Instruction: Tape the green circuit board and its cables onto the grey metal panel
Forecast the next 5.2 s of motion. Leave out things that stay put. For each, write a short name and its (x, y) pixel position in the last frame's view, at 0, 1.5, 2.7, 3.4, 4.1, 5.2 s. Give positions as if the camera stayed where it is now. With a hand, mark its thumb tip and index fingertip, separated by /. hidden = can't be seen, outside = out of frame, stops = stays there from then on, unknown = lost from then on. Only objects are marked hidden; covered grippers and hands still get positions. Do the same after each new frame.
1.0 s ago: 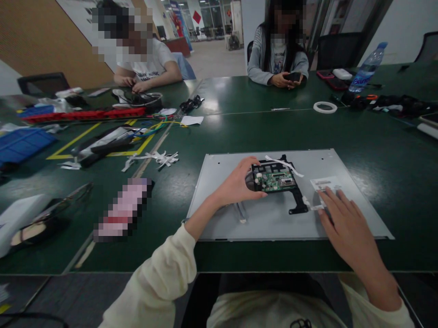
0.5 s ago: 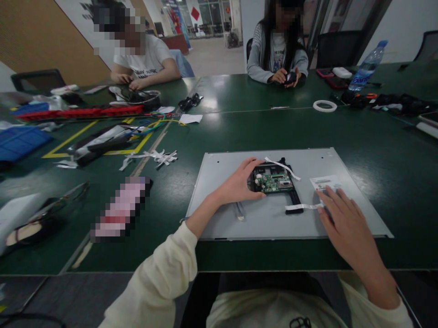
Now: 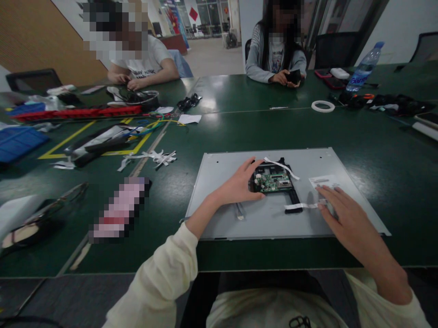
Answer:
left hand: (263, 198)/(264, 161) (272, 168)/(275, 159) (275, 173)/(281, 165) (277, 171)/(281, 165) (279, 163)/(283, 155) (302, 204)/(301, 208)
right hand: (319, 208)/(316, 190) (302, 195)/(294, 179) (300, 196)/(293, 180) (308, 194)/(301, 185) (303, 201)/(300, 202) (309, 204)/(307, 209)

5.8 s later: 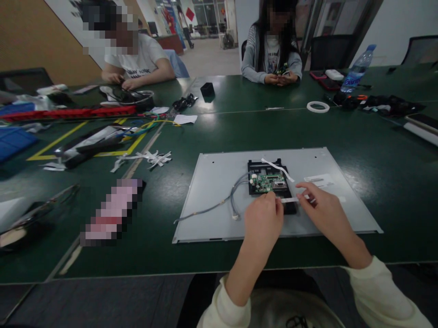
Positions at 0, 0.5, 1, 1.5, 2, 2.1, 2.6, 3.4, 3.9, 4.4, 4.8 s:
white tape roll: (318, 107) (318, 107) (318, 107) (318, 107) (318, 107) (313, 106) (312, 108) (291, 148) (265, 172) stops
white tape strip: (292, 200) (289, 199) (291, 200) (290, 200) (281, 200) stops
left hand: (277, 201)/(276, 205) (278, 201)/(274, 204) (271, 202)/(267, 206) (272, 203)/(272, 211) (271, 202)/(272, 215) (270, 201)/(271, 216) (277, 203)/(277, 218) (286, 209)/(285, 217) (254, 161)/(261, 157) (258, 171)/(260, 177) (266, 177)/(266, 183)
right hand: (300, 197)/(296, 188) (297, 198)/(296, 186) (314, 194)/(312, 184) (329, 138)/(328, 128) (314, 118)/(317, 113) (313, 118)/(316, 113) (309, 117)/(312, 112) (297, 158)/(295, 153) (283, 177)/(277, 171) (286, 180)/(278, 177) (281, 185)/(274, 182)

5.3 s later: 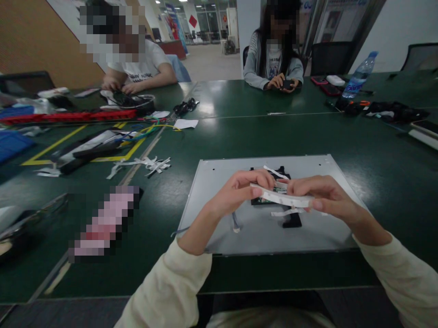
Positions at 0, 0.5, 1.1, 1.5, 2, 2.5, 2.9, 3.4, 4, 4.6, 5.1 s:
white tape roll: (281, 195) (281, 195) (285, 193) (283, 193) (287, 174) (289, 171) (293, 166) (296, 174) (302, 185) (308, 152) (308, 150)
left hand: (265, 192)/(265, 200) (258, 192)/(260, 197) (281, 209)/(278, 202) (277, 216)/(271, 205) (273, 195)/(266, 154) (275, 205)/(265, 155) (263, 184)/(266, 175) (275, 186)/(272, 187) (263, 179)/(264, 183) (261, 178)/(262, 180) (256, 175)/(260, 176)
right hand: (310, 208)/(301, 212) (309, 218)/(298, 212) (297, 215)/(292, 208) (307, 219)/(295, 211) (301, 205)/(295, 197) (298, 201)/(293, 194) (296, 195)/(294, 189) (293, 195)/(296, 192) (302, 186)/(302, 193) (299, 177)/(300, 172) (300, 175)/(300, 167)

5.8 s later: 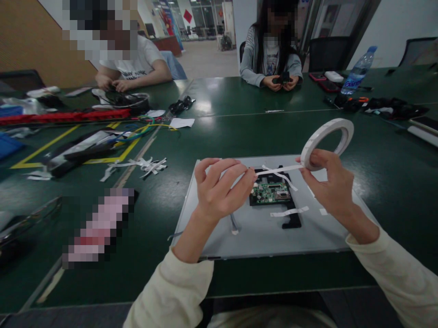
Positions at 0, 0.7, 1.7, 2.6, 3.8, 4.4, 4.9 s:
white tape roll: hidden (290, 164) (270, 173) (280, 172) (283, 167) (280, 163) (288, 154)
white tape strip: (276, 169) hidden hidden hidden hidden hidden (242, 167)
left hand: (253, 178)/(258, 176) (272, 187)/(275, 180) (266, 186)/(270, 185) (271, 190)/(268, 189) (273, 192)/(273, 193) (269, 189)/(272, 198) (243, 166)/(245, 175)
right hand: (304, 170)/(306, 155) (281, 187)/(279, 178) (281, 190)/(272, 174) (278, 189)/(272, 178) (281, 189)/(271, 176) (280, 189)/(270, 176) (292, 179)/(284, 164)

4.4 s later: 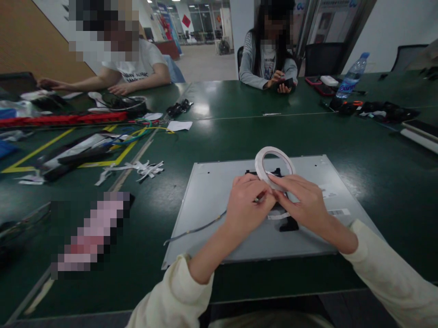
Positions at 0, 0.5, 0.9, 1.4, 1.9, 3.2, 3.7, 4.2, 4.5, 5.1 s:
white tape roll: (274, 169) (281, 161) (317, 153) (332, 146) stops
white tape strip: hidden (239, 171) (241, 180) (243, 181) (242, 183) (250, 180) (254, 181) (253, 186) (253, 188) (243, 175)
left hand: (267, 193)/(269, 201) (240, 169)/(242, 178) (237, 163)/(245, 167) (242, 168)/(248, 171) (243, 168)/(248, 171) (251, 170)/(246, 161) (254, 174)/(249, 160) (221, 157)/(230, 152) (241, 160)/(261, 175) (235, 161)/(246, 157)
right hand: (277, 192)/(268, 180) (288, 182)/(281, 168) (318, 158)/(316, 151) (323, 160)/(327, 142) (321, 160)/(329, 145) (308, 153)/(303, 145) (252, 189)/(249, 194) (254, 194)/(248, 199) (252, 196)/(247, 200) (246, 206)/(240, 207)

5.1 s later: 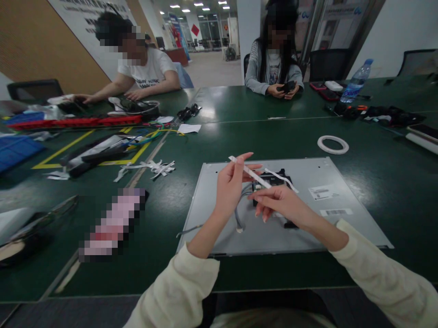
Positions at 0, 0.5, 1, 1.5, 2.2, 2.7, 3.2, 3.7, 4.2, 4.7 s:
left hand: (245, 158)/(253, 156) (249, 161)/(250, 154) (249, 163)/(251, 155) (252, 165)/(254, 157) (242, 161)/(251, 154) (240, 159)/(245, 148) (225, 152)/(254, 165) (246, 161)/(263, 167) (251, 165)/(265, 168) (256, 167)/(268, 169)
right hand: (254, 200)/(248, 201) (262, 187)/(259, 202) unknown

